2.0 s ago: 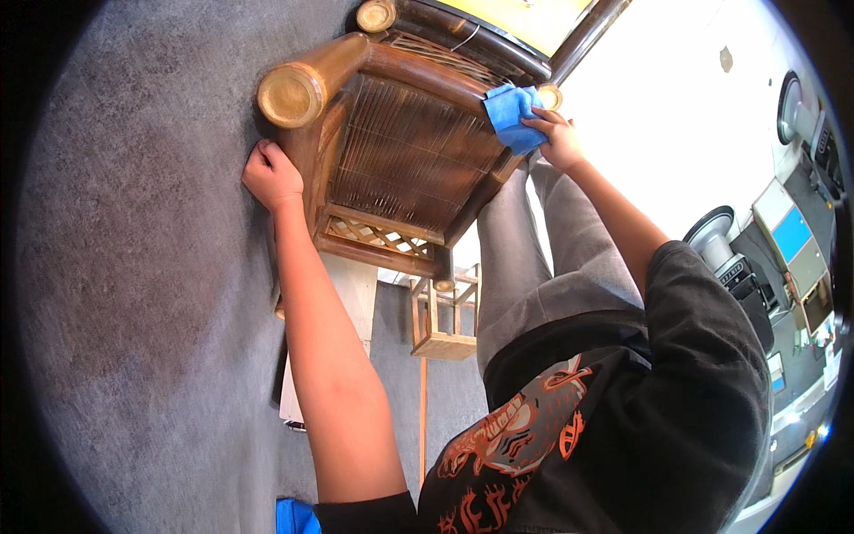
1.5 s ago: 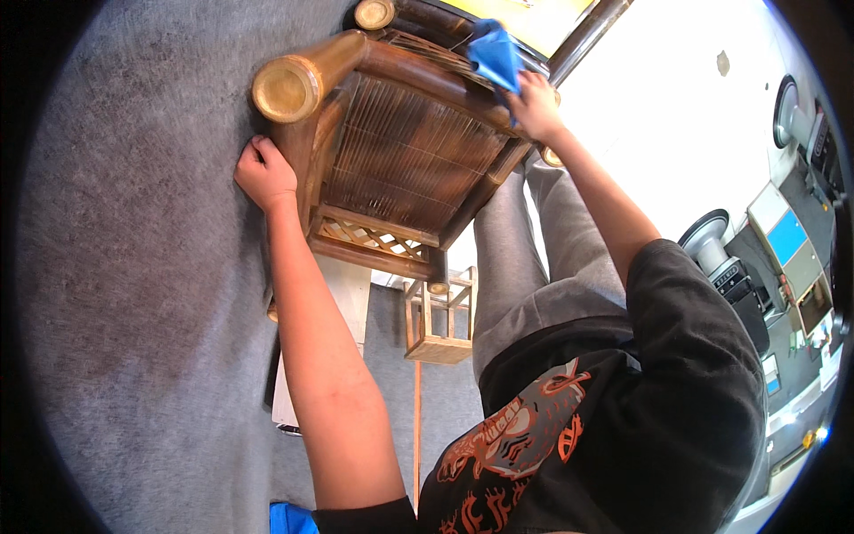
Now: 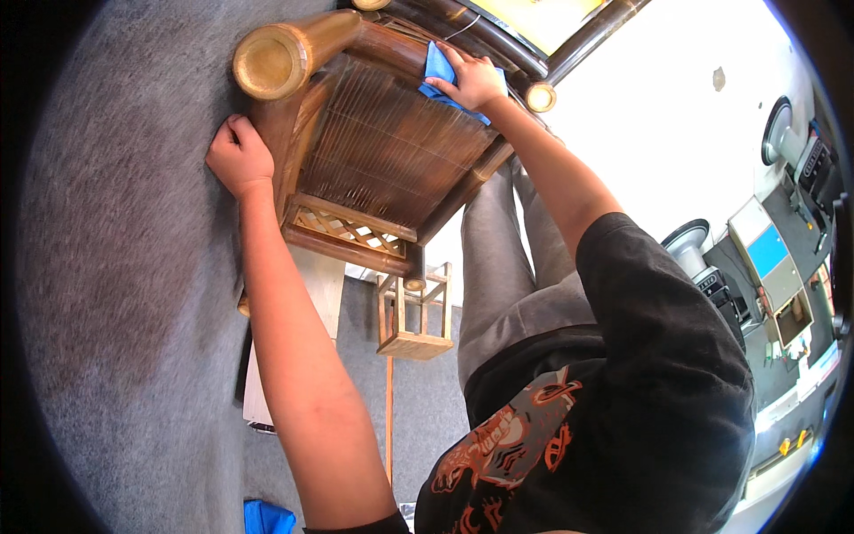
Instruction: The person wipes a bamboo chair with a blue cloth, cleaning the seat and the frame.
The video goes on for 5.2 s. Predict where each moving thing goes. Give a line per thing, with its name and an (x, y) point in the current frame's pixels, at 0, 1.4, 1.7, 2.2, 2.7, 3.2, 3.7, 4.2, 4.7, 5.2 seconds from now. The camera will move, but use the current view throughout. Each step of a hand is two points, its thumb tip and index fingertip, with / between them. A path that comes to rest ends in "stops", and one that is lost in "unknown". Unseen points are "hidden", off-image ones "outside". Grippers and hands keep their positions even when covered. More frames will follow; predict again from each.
blue cleaning cloth: (440, 72) (473, 59) (524, 50) (464, 86) (478, 73) (471, 72) (363, 33) (475, 88) (498, 105) (480, 174)
right hand: (428, 82)/(441, 44) (485, 36)/(484, 49) (548, 25)/(518, 22) (467, 85)/(476, 69) (479, 54)/(488, 59) (468, 66)/(481, 62) (354, 29)/(369, 9) (479, 94)/(485, 80) (501, 110)/(506, 100) (484, 171)/(483, 153)

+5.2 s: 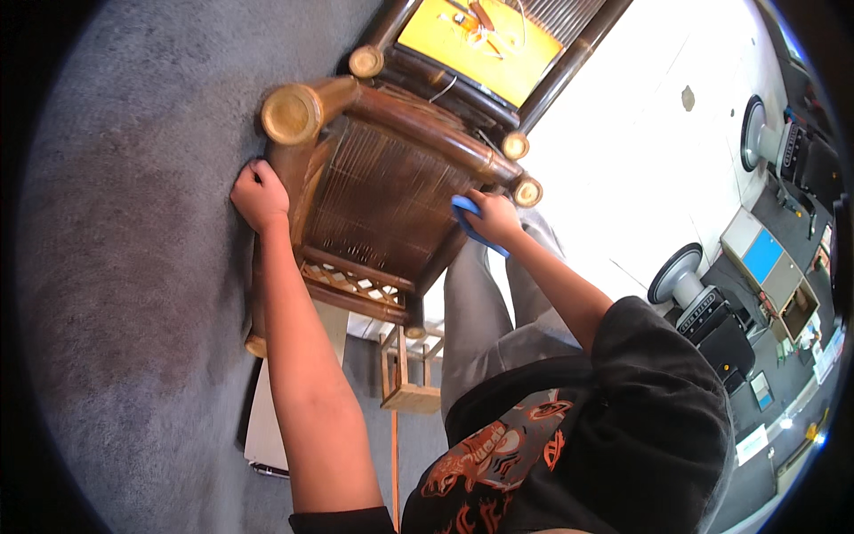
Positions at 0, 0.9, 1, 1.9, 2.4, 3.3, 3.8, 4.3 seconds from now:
blue cleaning cloth: (467, 219) (523, 200) (528, 199) (533, 197) (538, 192) (525, 194) (530, 200) (530, 188)
left hand: (258, 159)/(264, 167) (253, 158)/(259, 166) (251, 158)/(256, 167) (252, 151)/(255, 159) (253, 146)/(255, 154) (249, 148)/(252, 158) (246, 153)/(249, 163) (242, 147)/(244, 157)
right hand: (470, 215)/(468, 199) (527, 204)/(532, 192) (529, 207)/(531, 197) (531, 201)/(536, 194) (535, 193)/(541, 190) (525, 199)/(531, 189) (529, 201)/(534, 193) (528, 193)/(536, 185)

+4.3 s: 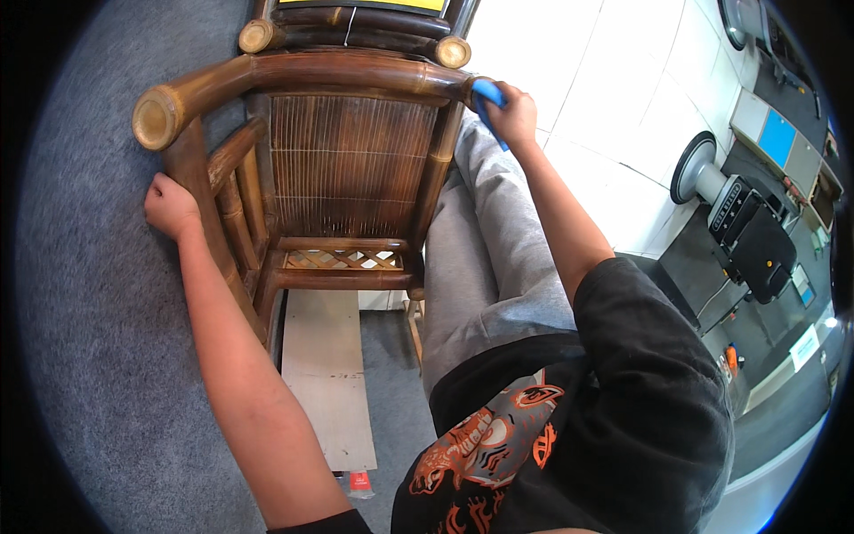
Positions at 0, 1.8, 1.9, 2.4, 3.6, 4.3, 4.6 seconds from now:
blue cleaning cloth: (486, 96) (498, 97) (482, 103) (481, 106) (338, 77) (310, 63) (289, 55)
left hand: (158, 175)/(169, 182) (160, 178)/(170, 185) (161, 177)/(171, 184) (165, 175)/(175, 183) (185, 170)/(196, 176) stops
right hand: (485, 101)/(493, 91) (496, 98)/(502, 90) (485, 104)/(489, 94) (483, 109)/(486, 98) (319, 58)/(336, 47) (301, 50)/(322, 37) (272, 77)/(290, 28)

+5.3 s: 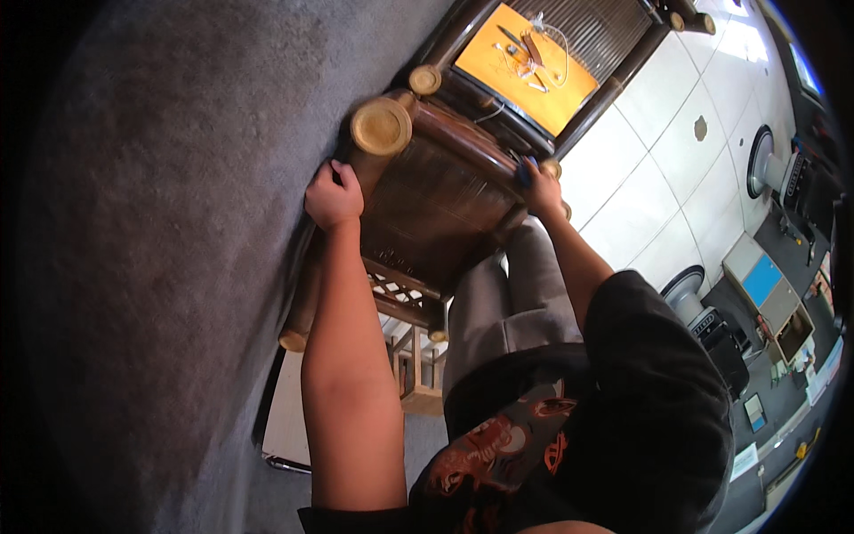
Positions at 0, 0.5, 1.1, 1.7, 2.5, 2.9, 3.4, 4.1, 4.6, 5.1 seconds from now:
blue cleaning cloth: (526, 172) (451, 136) (421, 135) (385, 107) (383, 109) (392, 112) (394, 113) (414, 105) (498, 154) (511, 166)
right hand: (518, 185)/(522, 156) (443, 111)/(455, 101) (427, 130)/(432, 108) (395, 140)/(393, 95) (395, 137)/(395, 94) (391, 130)/(394, 95) (392, 125)/(395, 95) (408, 101)/(417, 90) (501, 152)/(504, 143) (510, 157)/(518, 152)

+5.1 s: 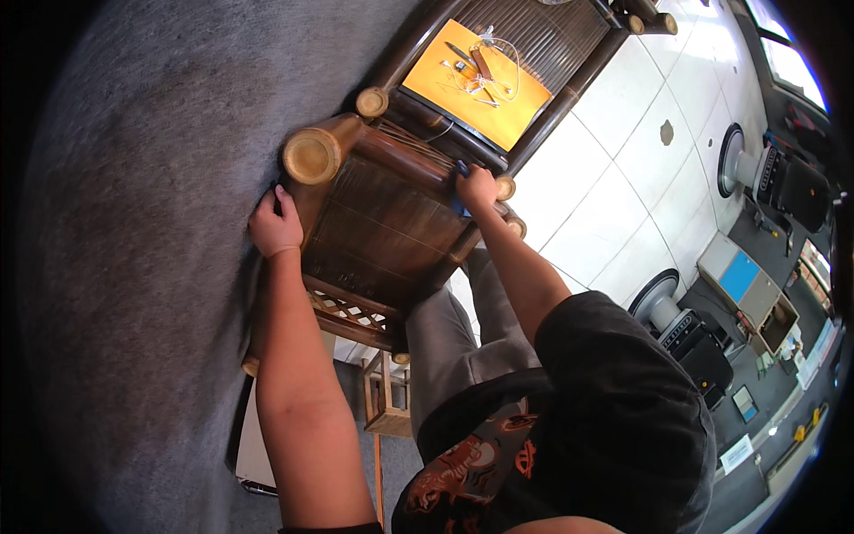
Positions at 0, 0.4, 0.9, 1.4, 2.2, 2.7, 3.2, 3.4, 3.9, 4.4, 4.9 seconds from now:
blue cleaning cloth: (462, 184) (386, 144) (465, 181) (425, 145) (456, 173) (320, 177) (310, 158) (308, 162) (308, 178) (269, 302) (290, 228)
left hand: (281, 186)/(280, 193) (283, 186)/(281, 194) (288, 181)/(284, 191) (286, 178)/(283, 189) (293, 169)/(287, 180) (287, 179)/(286, 187) (287, 175)/(289, 179) (285, 193)/(287, 194) (253, 311)/(258, 307) (254, 305)/(262, 301) (257, 305)/(263, 300)
right hand: (461, 175)/(469, 170) (386, 140)/(395, 134) (467, 176)/(474, 169) (426, 155)/(430, 142) (452, 171)/(466, 160) (325, 197)/(313, 163) (319, 180)/(305, 154) (319, 179)/(302, 159) (308, 192)/(301, 170) (286, 307)/(268, 299) (293, 235)/(285, 221)

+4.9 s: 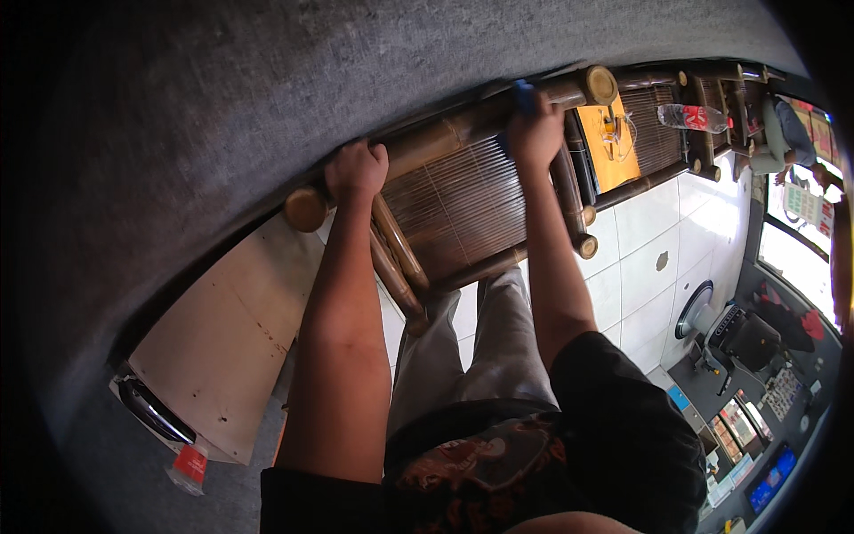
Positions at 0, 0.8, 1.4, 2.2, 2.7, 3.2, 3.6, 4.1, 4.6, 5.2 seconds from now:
blue cleaning cloth: (523, 104) (515, 105) (441, 133) (398, 156) (515, 108) (455, 128) (436, 157) (528, 166) (583, 87) (429, 138)
right hand: (518, 111)/(525, 97) (517, 108)/(525, 95) (445, 141)/(453, 121) (404, 173)/(408, 143) (523, 111)/(534, 95) (457, 138)/(467, 118) (442, 162)/(445, 129) (569, 152)/(535, 144) (565, 119)/(575, 92) (419, 166)/(401, 131)

